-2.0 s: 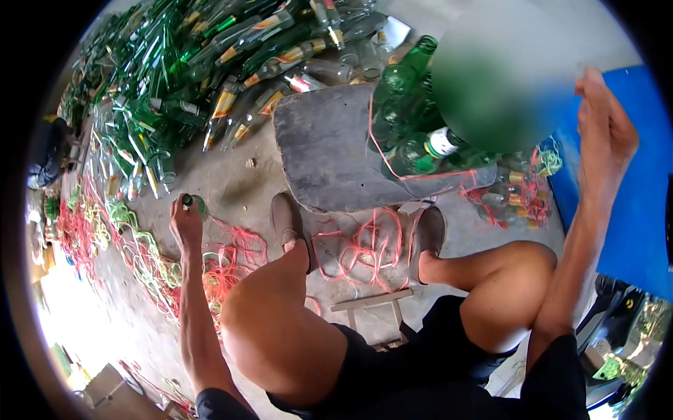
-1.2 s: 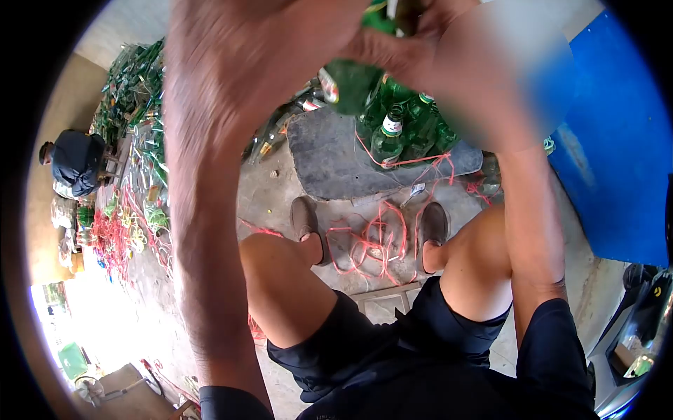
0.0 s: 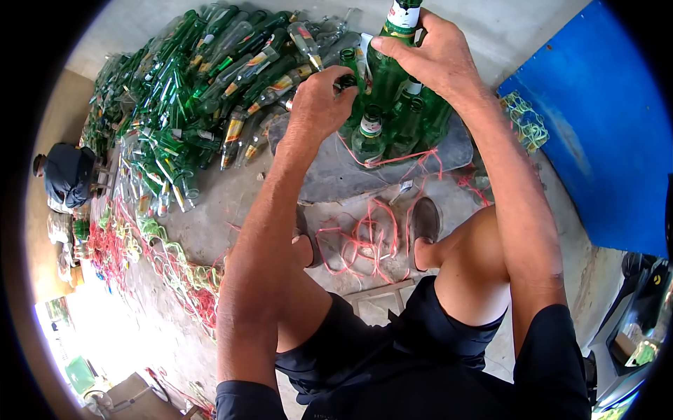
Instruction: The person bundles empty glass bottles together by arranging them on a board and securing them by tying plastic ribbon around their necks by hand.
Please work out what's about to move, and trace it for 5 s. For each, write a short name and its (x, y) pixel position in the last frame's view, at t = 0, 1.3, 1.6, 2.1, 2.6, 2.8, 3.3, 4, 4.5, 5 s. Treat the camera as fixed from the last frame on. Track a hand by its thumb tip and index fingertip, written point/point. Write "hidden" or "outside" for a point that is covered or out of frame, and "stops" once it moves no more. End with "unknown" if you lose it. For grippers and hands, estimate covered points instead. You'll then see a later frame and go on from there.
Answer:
green glass bottle with white neck label: (391, 58) (380, 84) (380, 89) (380, 99) stops
pink plastic ribbon: (368, 239) (368, 239) (368, 239) (368, 239) (368, 239) (368, 239) (433, 172) (454, 150) (470, 169) (450, 108)
left hand: (354, 90)/(349, 71) (343, 91)/(341, 74) (343, 92)/(343, 75) (345, 93)/(345, 75) (347, 93)/(348, 74) (346, 95)/(347, 73) (339, 90)/(331, 69) (443, 143)/(444, 116) (460, 135)/(440, 92) (453, 119)/(442, 98)
right hand: (378, 43)/(395, 29) (372, 93)/(393, 80) (372, 70)/(387, 53) (374, 91)/(381, 77) (373, 85)/(386, 72) (451, 105)/(453, 105) (437, 177)/(441, 159) (478, 153)/(477, 159) (477, 128)/(486, 134) (460, 94)/(466, 95)

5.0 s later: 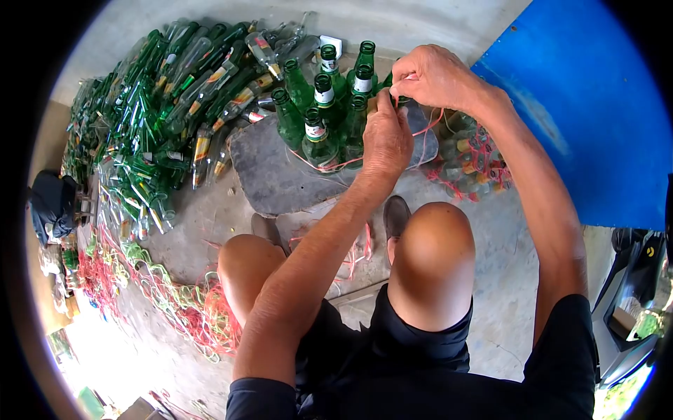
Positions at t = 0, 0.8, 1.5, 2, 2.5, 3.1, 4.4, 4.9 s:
pink plastic ribbon: (400, 103) (427, 136) (410, 109) (407, 113) (404, 116) (432, 146) (293, 116) (271, 118)
left hand: (403, 114)/(389, 94) (400, 111)/(386, 90) (397, 112)/(386, 93) (392, 129)/(379, 95) (401, 138)/(410, 118) (390, 131)/(390, 127) (325, 138)/(346, 140) (303, 138)/(323, 140)
right hand: (402, 87)/(410, 87) (406, 80)/(424, 90) (420, 119)/(425, 119) (416, 127)/(420, 128) (419, 136)/(423, 139) (483, 176)/(491, 184) (313, 17)/(322, 17) (268, 56)/(278, 54)

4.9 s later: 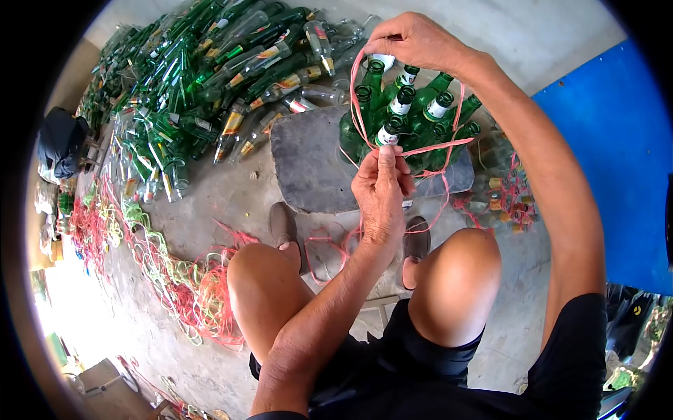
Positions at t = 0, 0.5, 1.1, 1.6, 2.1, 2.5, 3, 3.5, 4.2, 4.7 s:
pink plastic ribbon: (359, 115) (357, 110) (360, 115) (359, 116) (353, 118) (356, 120) (404, 148) (419, 141) (415, 138) (420, 136)
right hand: (369, 51)/(374, 53) (370, 58)/(391, 57) (425, 48)/(439, 57) (437, 56)/(445, 65) (428, 56)/(434, 67) (434, 52)/(436, 64) (457, 73)/(455, 79) (483, 101)/(474, 100) (483, 112)/(480, 119) (487, 121)/(483, 120)

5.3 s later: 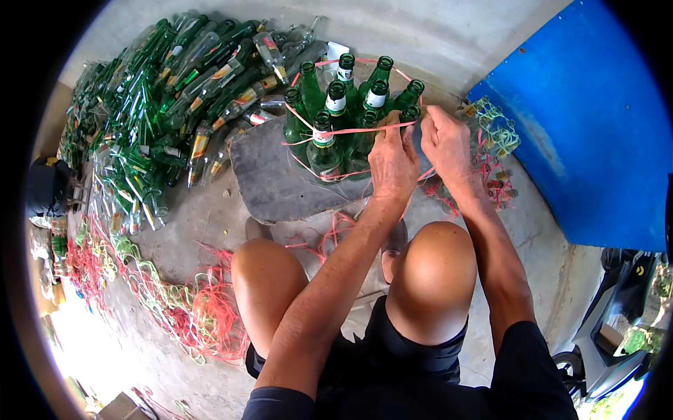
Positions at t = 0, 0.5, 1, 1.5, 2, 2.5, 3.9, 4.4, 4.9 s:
pink plastic ribbon: (360, 130) (361, 130) (361, 130) (359, 130) (359, 130) (361, 130) (370, 129) (377, 129) (375, 129)
left hand: (408, 130)/(395, 113) (408, 131)/(396, 113) (410, 131)/(396, 112) (406, 138)/(400, 122) (407, 133)/(399, 121) (406, 133)/(397, 117) (405, 132)/(399, 111) (403, 150)/(402, 143) (403, 147)/(405, 152)
right hand: (427, 118)/(429, 118) (427, 146)/(432, 147) (422, 150)/(427, 154) (415, 140)/(414, 136) (405, 112)/(408, 108) (403, 107)/(415, 97) (425, 145)/(424, 143) (419, 159)/(412, 159) (410, 222)/(411, 220)

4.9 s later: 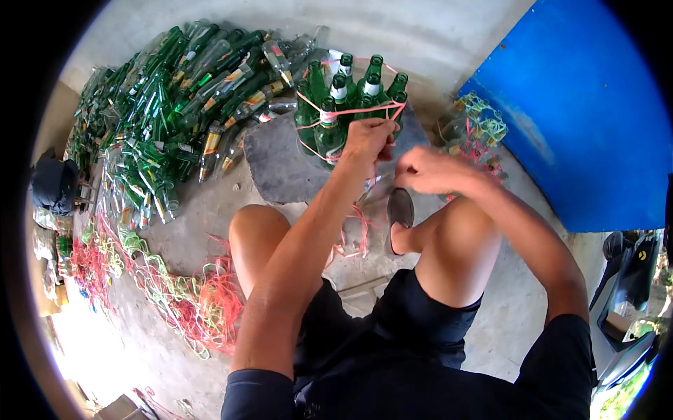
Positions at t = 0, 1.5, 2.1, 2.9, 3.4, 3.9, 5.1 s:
left hand: (393, 122)/(396, 127) (374, 112)/(381, 131) (381, 108)/(393, 120) (385, 108)/(399, 122) (385, 107)/(399, 120) stops
right hand: (403, 180)/(404, 181) (380, 93)/(378, 89) (385, 80)/(387, 77) (387, 77)/(392, 78) (384, 72)/(391, 71) (387, 69)/(393, 66) (387, 73)/(370, 65)

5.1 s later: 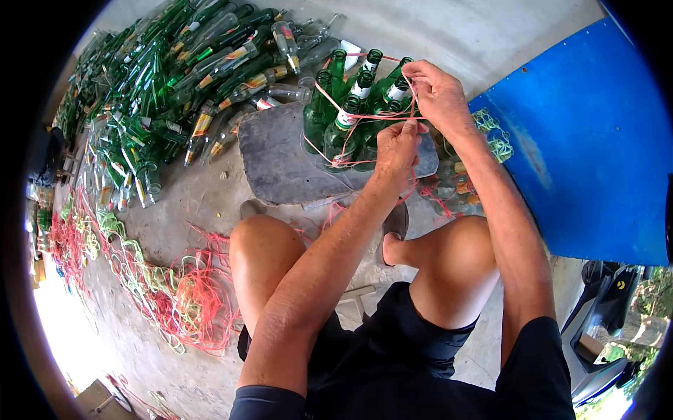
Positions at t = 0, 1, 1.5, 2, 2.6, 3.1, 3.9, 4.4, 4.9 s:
pink plastic ribbon: (387, 117) (384, 115) (384, 117) (382, 118) (390, 120) (418, 129) (393, 115) (396, 115) (404, 119)
left hand: (413, 119)/(426, 132) (418, 117)/(428, 128) (414, 124)/(422, 135) (405, 131)/(412, 136) (395, 134)/(395, 142) (395, 125)/(391, 130) (391, 86)/(386, 85) (380, 104)/(369, 91) (380, 113)/(371, 114)
right hand: (423, 83)/(406, 70) (407, 85)/(397, 68) (400, 87)/(393, 77) (411, 99)/(399, 73) (416, 116)/(401, 78) (415, 113)/(404, 79) (414, 113)/(405, 82) (412, 114)/(404, 84) (411, 120)/(402, 86)

